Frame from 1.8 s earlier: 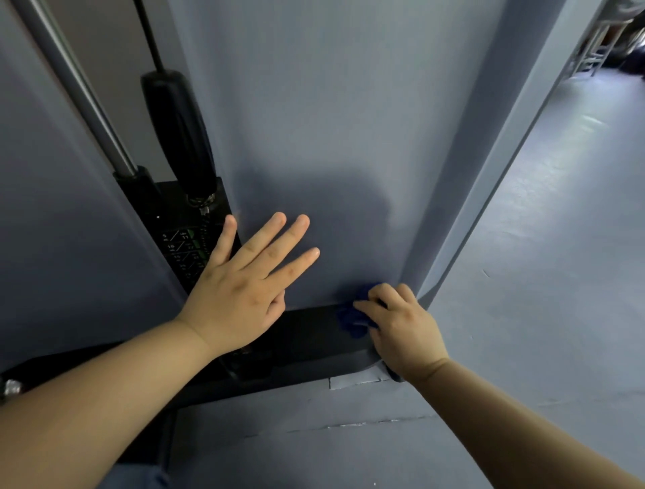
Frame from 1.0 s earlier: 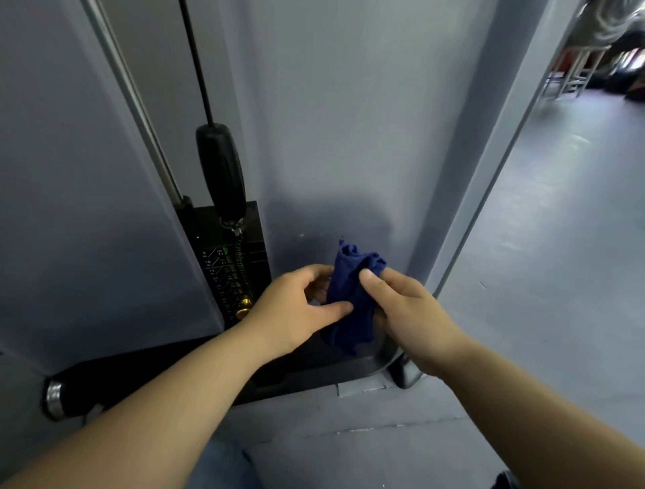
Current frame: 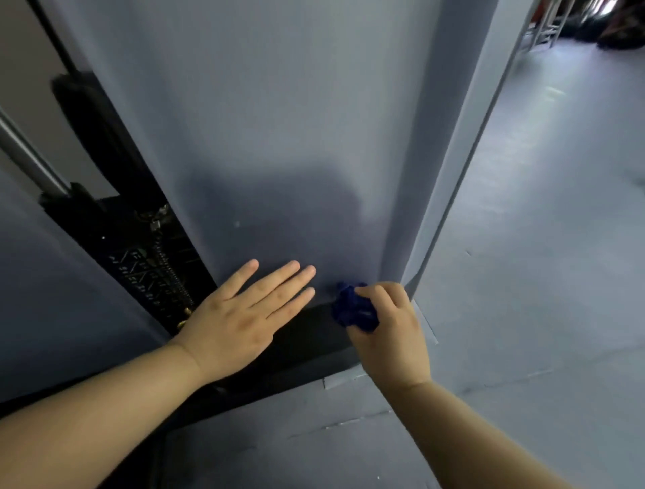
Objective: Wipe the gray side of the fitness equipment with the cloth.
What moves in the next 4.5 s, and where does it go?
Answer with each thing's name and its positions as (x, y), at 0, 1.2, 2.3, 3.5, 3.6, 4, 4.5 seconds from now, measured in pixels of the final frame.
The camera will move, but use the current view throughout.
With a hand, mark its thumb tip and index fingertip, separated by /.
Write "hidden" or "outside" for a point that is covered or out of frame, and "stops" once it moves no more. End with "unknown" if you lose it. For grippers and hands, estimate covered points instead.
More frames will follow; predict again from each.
blue cloth: (355, 308) (353, 347) (328, 363) (279, 334) (277, 349) (276, 371) (251, 377)
left hand: (267, 313)/(305, 279) (274, 368)/(294, 330) (265, 412)/(272, 375) (253, 416)/(249, 370) (256, 423)/(248, 373) (249, 430)/(249, 374) (224, 422)/(245, 373)
right hand: (349, 330)/(353, 295) (349, 358)/(353, 337) (332, 376)/(331, 357) (287, 341)/(283, 324) (286, 355)/(285, 344) (284, 376)/(281, 362) (258, 393)/(256, 375)

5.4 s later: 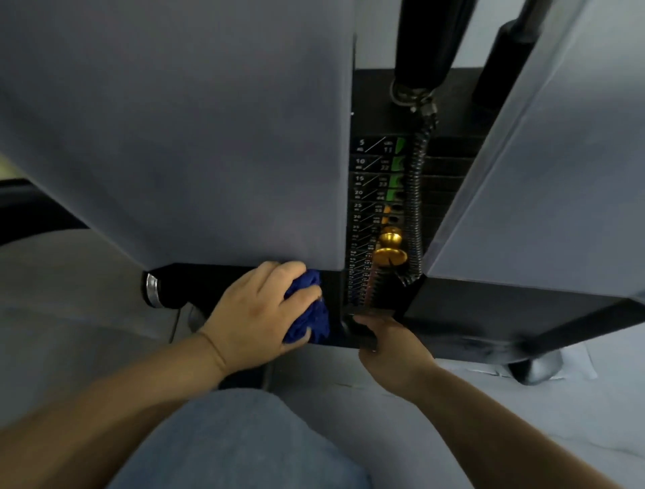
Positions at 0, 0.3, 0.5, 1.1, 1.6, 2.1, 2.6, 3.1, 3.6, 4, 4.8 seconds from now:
blue cloth: (307, 308) (331, 297) (342, 308) (305, 292) (262, 291) (285, 321) (278, 325) (223, 280) (200, 291) (237, 320) (244, 328)
left hand: (311, 318)/(316, 281) (331, 299)/(335, 284) (340, 319)/(347, 307) (301, 294)/(306, 286) (263, 296)/(265, 281) (285, 336)/(288, 316) (274, 335)/(279, 323) (223, 282)/(226, 276) (197, 298)/(201, 284) (232, 338)/(236, 321) (242, 340)/(241, 320)
right hand: (365, 345)/(351, 313) (364, 356)/(352, 315) (362, 356)/(355, 312) (352, 358)/(348, 309) (329, 351)/(348, 311) (328, 355)/(349, 310) (328, 364)/(351, 316) (322, 367)/(352, 317) (325, 368)/(350, 317) (330, 371)/(350, 317) (340, 360)/(347, 313)

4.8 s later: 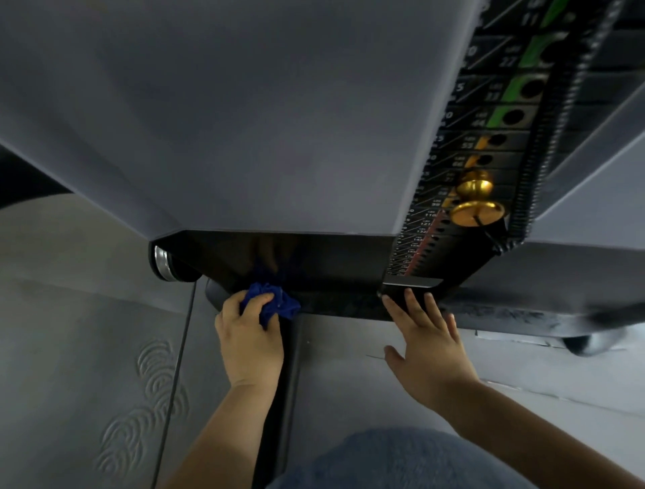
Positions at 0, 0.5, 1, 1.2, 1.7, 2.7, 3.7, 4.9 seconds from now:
blue cloth: (271, 302) (347, 311) (346, 307) (392, 318) (406, 288) (433, 315) (505, 328) (578, 331)
left hand: (269, 315)/(266, 294) (345, 330)/(343, 304) (347, 322)/(338, 302) (386, 357)/(389, 325) (391, 347)/(404, 304) (413, 345)/(429, 298) (414, 323)/(441, 299) (423, 353)/(429, 303)
right hand: (382, 337)/(389, 284) (429, 346)/(427, 300) (432, 351)/(433, 304) (444, 355)/(443, 303) (447, 356)/(441, 305) (433, 352)/(453, 309) (498, 325)/(516, 322) (582, 330)/(593, 325)

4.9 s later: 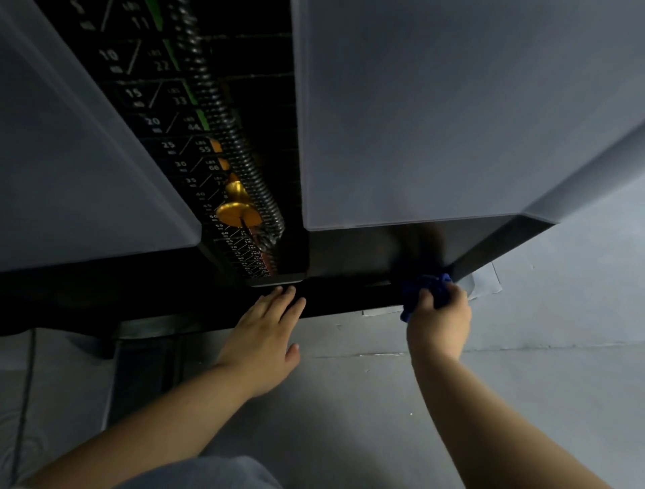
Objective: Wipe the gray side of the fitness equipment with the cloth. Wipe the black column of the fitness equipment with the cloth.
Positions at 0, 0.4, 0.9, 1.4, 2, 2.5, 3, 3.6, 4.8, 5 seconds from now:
blue cloth: (424, 292) (368, 310) outside outside outside outside hidden hidden hidden hidden
left hand: (298, 345)/(299, 296) (316, 346)/(328, 302) outside outside outside outside unknown
right hand: (424, 292)/(436, 285) (369, 314)/(375, 297) outside outside outside outside unknown

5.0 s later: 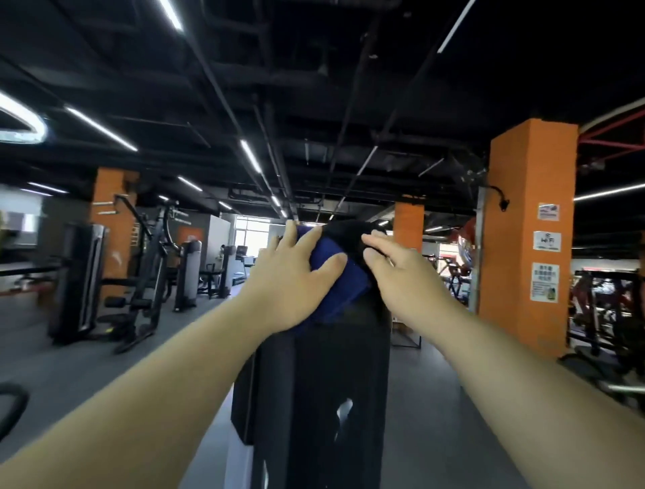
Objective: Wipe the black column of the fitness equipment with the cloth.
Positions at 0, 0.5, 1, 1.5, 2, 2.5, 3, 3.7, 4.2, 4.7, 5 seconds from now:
blue cloth: (328, 280) (303, 309) (256, 346) (253, 380) (251, 416) (276, 417) (311, 402) (292, 408) (256, 451) outside outside
left hand: (339, 251)/(318, 220) (318, 274)/(303, 236) (264, 318)/(261, 268) (262, 364)/(250, 312) (270, 409)/(242, 346) (306, 415)/(259, 346) (328, 383)/(293, 327) (306, 385)/(254, 329) (256, 419)/(225, 382) (230, 458)/(214, 424) outside/(228, 442)
right hand: (367, 247)/(357, 230) (359, 251)/(358, 228) (323, 261)/(339, 233) (314, 272)/(328, 242) (330, 278)/(334, 245) (355, 266)/(340, 242) (372, 275)/(348, 248) (362, 280)/(352, 247) (294, 306)/(287, 279) (268, 330)/(261, 304) (278, 341)/(264, 319)

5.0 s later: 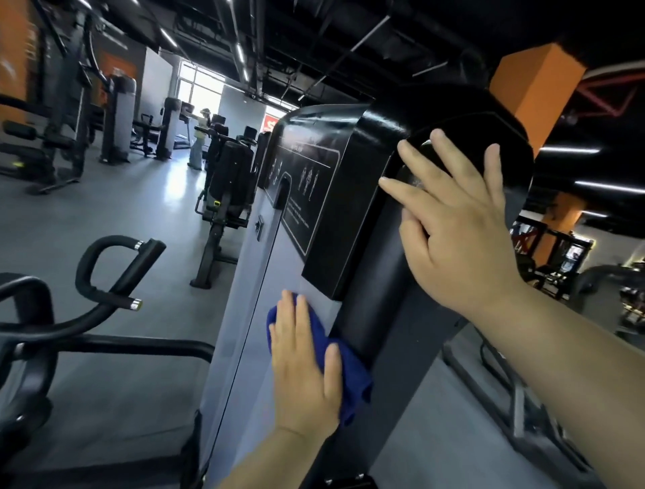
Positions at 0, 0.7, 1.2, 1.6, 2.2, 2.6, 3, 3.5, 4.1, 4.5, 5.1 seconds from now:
blue cloth: (322, 355) (341, 321) (350, 309) (542, 232) (514, 159) (481, 178) (482, 195) (475, 216) (510, 187) (461, 249) (471, 217)
left hand: (331, 336)/(300, 295) (327, 291)/(296, 268) (345, 274)/(320, 235) (593, 68)/(635, 85) (424, 133)/(433, 103) (410, 141)/(428, 105) (409, 141)/(428, 105) (410, 141)/(426, 104) (430, 168)/(441, 118) (447, 188)/(460, 136) (377, 256)/(392, 202)
right hand: (410, 204)/(385, 176) (405, 210)/(379, 195) (464, 236)/(438, 209) (591, 178)/(574, 151) (516, 140)/(517, 102) (466, 198)/(468, 148) (454, 217)/(474, 164) (454, 232)/(468, 177) (497, 196)/(516, 139) (445, 279)/(444, 232) (455, 247)/(467, 195)

